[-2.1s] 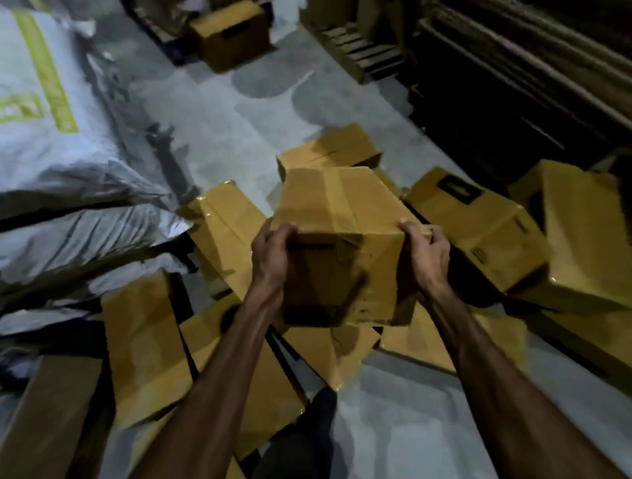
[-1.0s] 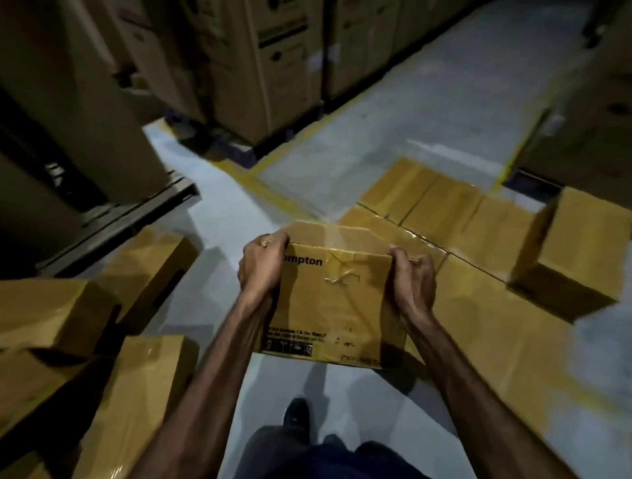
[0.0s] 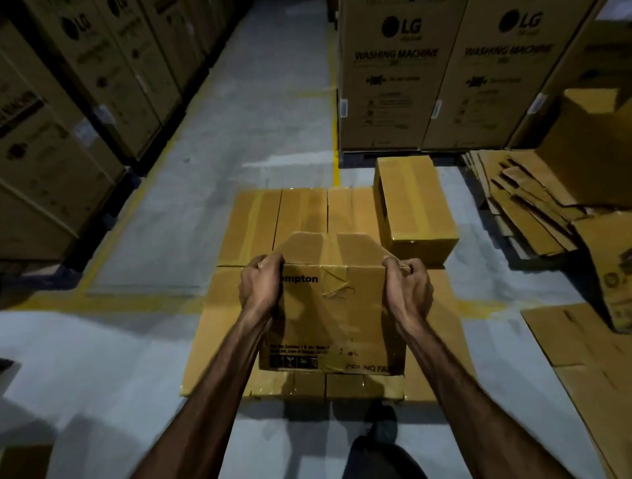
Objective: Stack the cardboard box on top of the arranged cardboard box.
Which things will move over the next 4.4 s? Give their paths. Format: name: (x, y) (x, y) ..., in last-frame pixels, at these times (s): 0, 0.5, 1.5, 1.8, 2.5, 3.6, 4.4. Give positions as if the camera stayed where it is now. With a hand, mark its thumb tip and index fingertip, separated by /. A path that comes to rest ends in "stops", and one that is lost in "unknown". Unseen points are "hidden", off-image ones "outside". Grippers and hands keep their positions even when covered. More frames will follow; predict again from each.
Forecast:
taped brown Crompton cardboard box: (333, 299) (353, 215) (351, 201) (353, 201) (353, 206) (357, 204) (359, 203)
left hand: (278, 256)/(281, 262) (316, 209)/(310, 206) (323, 226)/(320, 214) (325, 233)/(322, 220) (327, 237)/(324, 229) (332, 238)/(327, 227) (338, 233)/(324, 227)
right hand: (391, 255)/(397, 267) (396, 204)/(403, 207) (379, 220)/(385, 215) (380, 226)/(385, 221) (398, 243)/(398, 232) (397, 241)/(392, 227) (402, 246)/(393, 232)

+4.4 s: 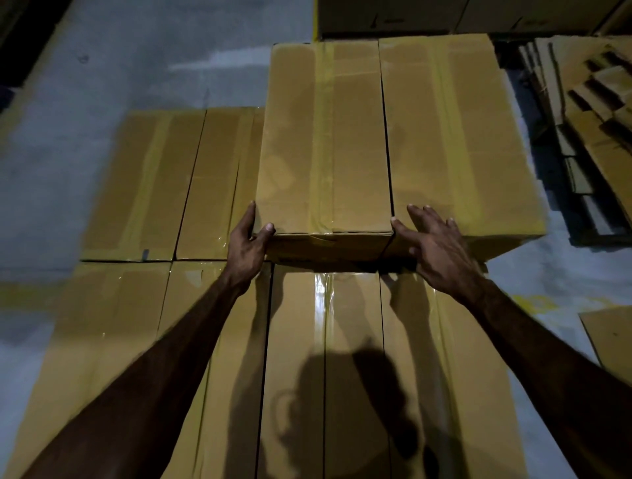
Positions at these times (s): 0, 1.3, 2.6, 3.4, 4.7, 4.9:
taped brown Crompton cardboard box: (325, 148) (329, 153) (329, 156) (326, 152) (328, 167) (328, 167)
left hand: (274, 221)/(251, 201) (286, 193)/(272, 174) (292, 174)/(257, 151) (269, 268)/(251, 230) unknown
right hand: (414, 248)/(397, 215) (408, 211)/(404, 204) (399, 194)/(398, 167) (402, 257)/(396, 228) unknown

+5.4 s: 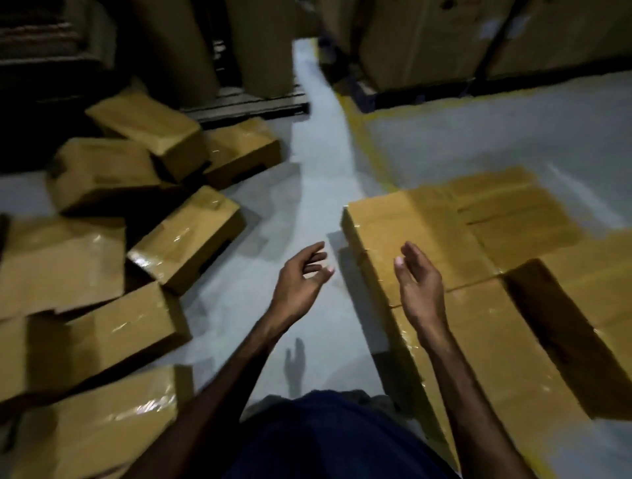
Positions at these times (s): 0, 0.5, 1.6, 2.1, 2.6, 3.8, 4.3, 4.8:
brown cardboard box with scuffed corners: hidden outside outside outside outside (361, 350) (409, 280) (459, 254)
left hand: (334, 267)/(323, 243) (119, 324)/(103, 312) outside outside outside (312, 365)/(298, 339) (360, 271)/(359, 248) (420, 236)/(425, 219)
right hand: (397, 260)/(407, 242) (190, 271)/(197, 249) (136, 413)/(136, 398) (202, 458)/(206, 436) outside/(189, 473) (401, 325)/(393, 302) (452, 288)/(454, 272) (503, 280)/(520, 277)

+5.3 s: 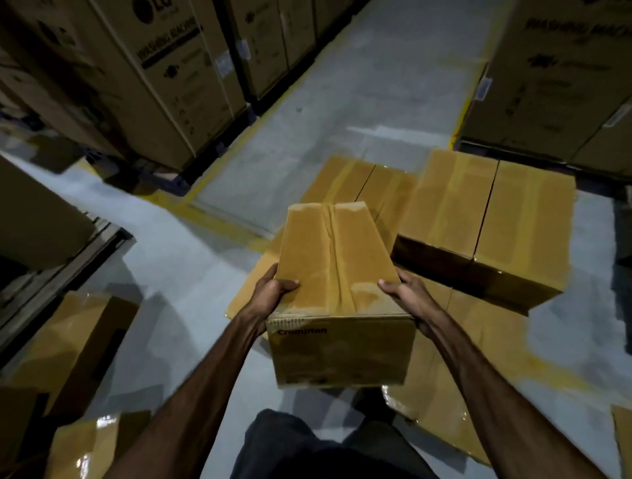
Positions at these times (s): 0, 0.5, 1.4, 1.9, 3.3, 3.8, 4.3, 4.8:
brown cardboard box with scuffed corners: (338, 288) (343, 232) (375, 188) (382, 189) (385, 190) stops
left hand: (299, 286)/(293, 267) (312, 204)/(306, 196) (341, 189)/(341, 172) (345, 196)/(346, 178) (348, 196)/(343, 191) (348, 197)/(343, 191) stops
right hand: (379, 281)/(381, 268) (372, 220)/(379, 215) (387, 199)/(397, 191) (390, 205)/(401, 200) (398, 233)/(398, 230) (401, 234)/(400, 226) stops

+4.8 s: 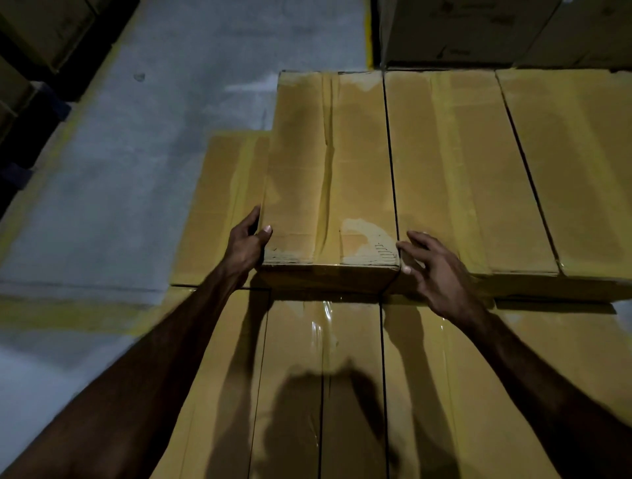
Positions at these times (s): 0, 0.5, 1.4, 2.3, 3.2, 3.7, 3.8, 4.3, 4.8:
brown cardboard box with scuffed corners: (330, 178) (331, 178) (329, 177) (332, 209) stops
left hand: (268, 229)/(256, 206) (269, 229)/(258, 205) (268, 244)/(252, 226) unknown
right hand: (407, 266)/(400, 242) (405, 269)/(407, 239) (419, 274)/(421, 255) outside unknown

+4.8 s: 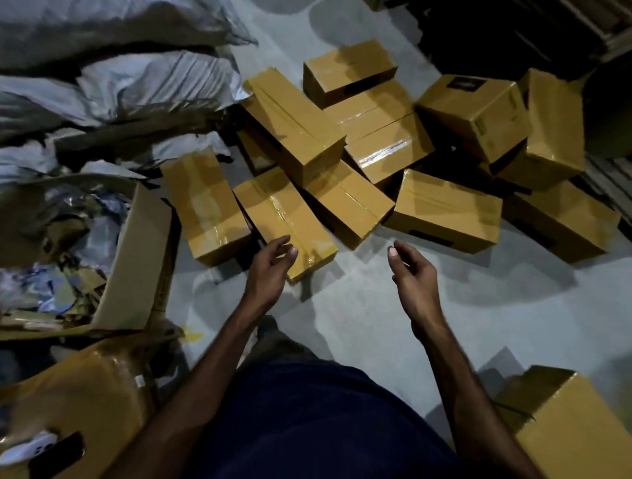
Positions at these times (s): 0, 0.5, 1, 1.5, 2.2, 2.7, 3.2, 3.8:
brown cardboard box with glossy tape: (284, 222) (284, 222) (284, 219) (288, 231) (311, 276) (398, 284) (533, 412) outside
left hand: (293, 249)/(290, 235) (253, 205)/(251, 203) (267, 238)/(265, 247) (275, 239)/(270, 241) (264, 241)/(271, 231) (376, 233)/(392, 209) (559, 372)/(596, 347) outside
right hand: (391, 252)/(398, 241) (326, 191)/(334, 192) (304, 214)/(310, 216) (312, 228)/(312, 225) (346, 259)/(344, 256) (452, 334)/(460, 319) outside outside

